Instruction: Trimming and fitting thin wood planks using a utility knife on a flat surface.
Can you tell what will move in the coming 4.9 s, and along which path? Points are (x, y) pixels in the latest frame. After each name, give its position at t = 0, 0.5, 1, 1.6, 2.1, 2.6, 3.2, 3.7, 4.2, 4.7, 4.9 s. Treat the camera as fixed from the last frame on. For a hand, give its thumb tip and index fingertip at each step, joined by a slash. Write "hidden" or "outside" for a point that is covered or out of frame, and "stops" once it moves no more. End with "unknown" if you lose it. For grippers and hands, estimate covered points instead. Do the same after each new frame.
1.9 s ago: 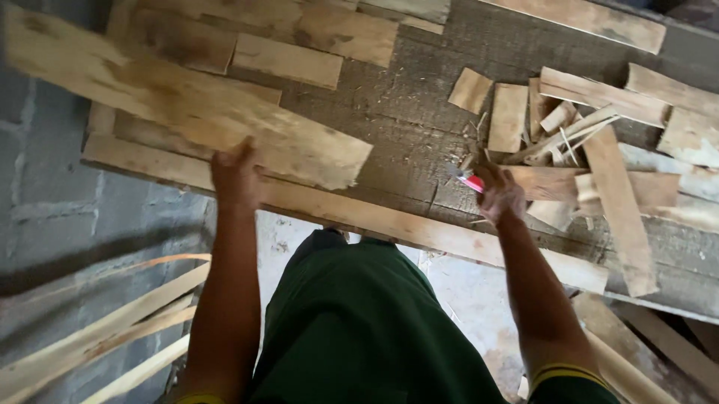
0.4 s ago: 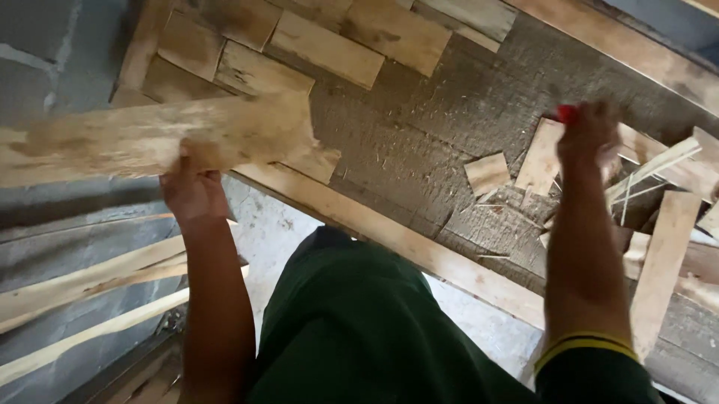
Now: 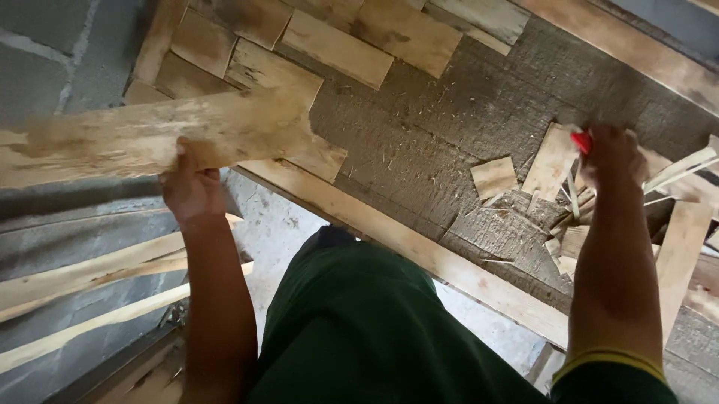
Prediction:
long thin wood plank: (140, 135) (182, 116) (298, 84) (496, 145) (565, 185) (565, 193) (542, 190) (485, 169) (489, 172) (484, 169) (481, 169)
red utility knife: (581, 141) (566, 192) (492, 191) (540, 245) (554, 262) (579, 265) (563, 238) (530, 186) (531, 191) (544, 205) (513, 219)
small square wood piece: (493, 177) (493, 177) (493, 177) (493, 177) (493, 177) (493, 177) (493, 177) (493, 177) (493, 177) (493, 177) (503, 226)
pinkish scrap wood slat: (665, 175) (644, 222) (636, 235) stops
left hand: (183, 148)/(176, 139) (242, 137)/(235, 126) (341, 120)/(338, 118) (481, 184)/(476, 168) (494, 214)/(482, 196) (450, 198)/(455, 192) (430, 210)/(437, 218) (422, 236)/(424, 231) (432, 242)/(430, 239) (426, 243)/(423, 243) (421, 242)/(418, 241)
right hand: (585, 157)/(597, 131) (550, 209)/(567, 176) (496, 196)/(498, 169) (522, 246)/(511, 239) (523, 247)/(525, 248) (557, 246)/(562, 240) (540, 221)/(548, 217) (504, 188)/(517, 183) (514, 192)/(524, 189) (536, 212)/(551, 200) (501, 227)/(517, 203)

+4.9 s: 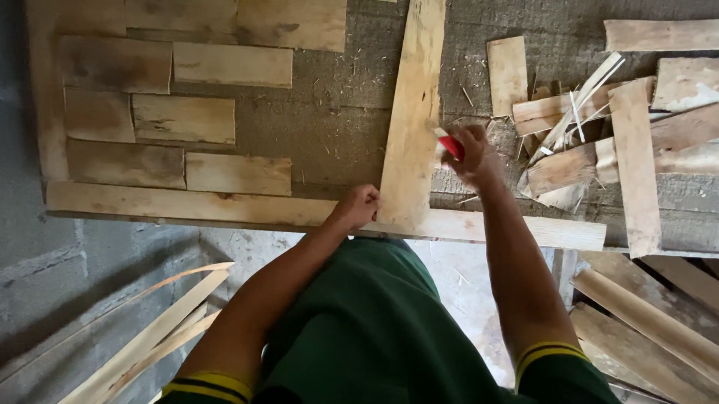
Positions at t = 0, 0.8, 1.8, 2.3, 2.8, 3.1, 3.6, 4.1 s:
long thin wood plank: (415, 110) (428, 106) stops
red utility knife: (451, 145) (478, 76) (441, 32) (442, 38) (443, 44) (445, 47) (446, 49) (442, 69)
small square wood piece: (445, 156) (520, 135) stops
left hand: (383, 203)/(380, 204) (402, 198)/(391, 192) (396, 197)/(411, 169) (398, 195)/(413, 169) (401, 199)/(414, 167) (405, 196)/(416, 166) stops
right hand: (443, 158)/(449, 128) (472, 94)/(482, 65) (446, 55)/(453, 16) (444, 65)/(451, 23) (443, 76)/(450, 34) (440, 83)/(452, 41) (442, 88)/(453, 43) (440, 104)/(448, 62)

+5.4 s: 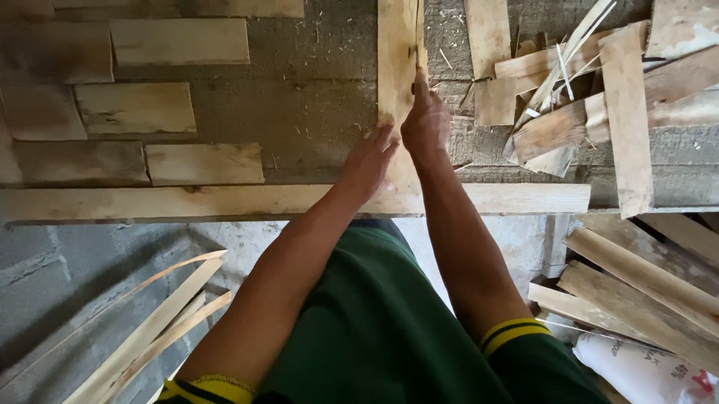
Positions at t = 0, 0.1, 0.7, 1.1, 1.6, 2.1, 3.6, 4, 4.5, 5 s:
long thin wood plank: (398, 76) (398, 76) (398, 76) (398, 76) (398, 76) (398, 76) (408, 20) (396, 0) stops
red utility knife: (417, 83) (417, 90) (418, 106) (418, 114) (419, 129) (416, 135) (421, 111) (410, 74) (415, 71) (419, 83)
left hand: (390, 179)/(398, 138) (388, 176)/(397, 138) (389, 179)/(398, 139) (390, 176)/(399, 139) (387, 171)/(398, 139) (387, 176)/(396, 139) (383, 106)/(381, 91) (379, 71)/(367, 52) (397, 117)/(398, 65) (402, 113)/(403, 63)
right hand: (420, 113)/(422, 71) (420, 121)/(423, 77) (413, 136)/(422, 96) (421, 147)/(424, 107) (420, 157)/(421, 123) (417, 161)/(418, 134) (422, 131)/(428, 102) (416, 96)/(417, 63) (413, 112)/(421, 63) (419, 115)/(422, 77)

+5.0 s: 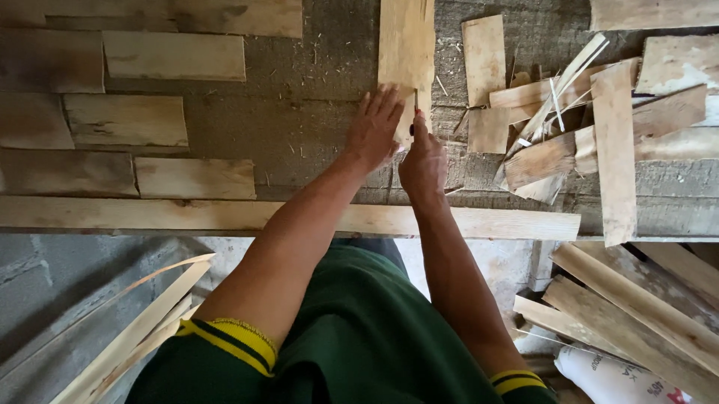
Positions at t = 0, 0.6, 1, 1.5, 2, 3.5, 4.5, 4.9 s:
red utility knife: (417, 119) (415, 150) (414, 163) (440, 179) (434, 131) (414, 138) (415, 166) (415, 184)
narrow wood offcut strip: hidden hidden (429, 59) (429, 59) (427, 56) (561, 114) stops
left hand: (399, 144)/(402, 98) (398, 150)/(401, 103) (401, 148)/(399, 105) (393, 140)/(397, 106) (378, 145)/(365, 127) (379, 164)/(400, 142) (386, 160)/(406, 136) (391, 162)/(406, 138)
right hand: (416, 149)/(420, 114) (416, 178)/(420, 141) (414, 192)/(419, 156) (433, 196)/(438, 180) (424, 150)/(434, 145) (416, 157)/(420, 127) (418, 182)/(422, 153) (416, 208)/(420, 175)

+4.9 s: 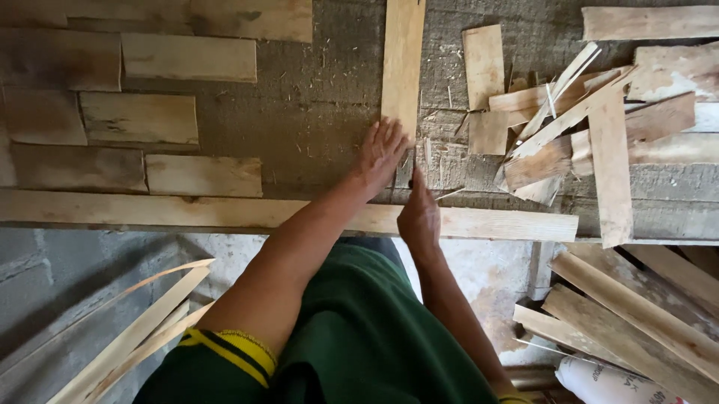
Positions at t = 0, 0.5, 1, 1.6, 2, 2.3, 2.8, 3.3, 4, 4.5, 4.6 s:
long thin wood plank: (402, 54) (402, 54) (399, 44) (407, 109) (357, 148) (343, 158) (333, 149) (336, 120) (334, 84) (294, 118) (292, 120)
red utility knife: (413, 177) (440, 154) (426, 144) (417, 154) hidden hidden hidden (375, 185) stops
left hand: (391, 156)/(406, 133) (362, 126)/(368, 115) (379, 131)/(377, 123) (304, 130)/(310, 125) (247, 136)/(254, 132) (236, 143)/(243, 139) (228, 125)/(226, 116) (203, 111)/(201, 97) (196, 114)/(190, 96) (131, 196)/(126, 187) (132, 201)/(127, 191)
right hand: (414, 200)/(418, 167) (429, 165)/(435, 159) (414, 151)/(421, 142) (411, 169)/(423, 146) (347, 166)/(350, 116) (321, 181)/(313, 134) (309, 175)/(294, 126) (329, 141)/(317, 95) (325, 107)/(316, 59) (290, 140)/(278, 96) (289, 141)/(278, 99)

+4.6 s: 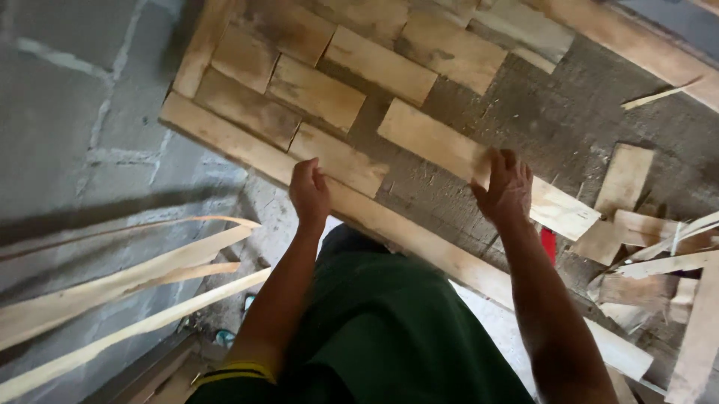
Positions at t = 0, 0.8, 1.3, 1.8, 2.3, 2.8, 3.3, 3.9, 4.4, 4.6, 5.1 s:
long thin wood plank: (485, 168) (466, 181) (462, 168) (460, 164) stops
left hand: (317, 168)/(317, 158) (340, 181)/(345, 161) (337, 160)/(337, 136) (344, 142)/(347, 119) (345, 129)/(354, 112) stops
right hand: (474, 185)/(491, 149) (452, 195)/(465, 163) (449, 184)/(463, 151) (444, 181)/(461, 143) (445, 180)/(461, 144) (440, 181)/(455, 142) stops

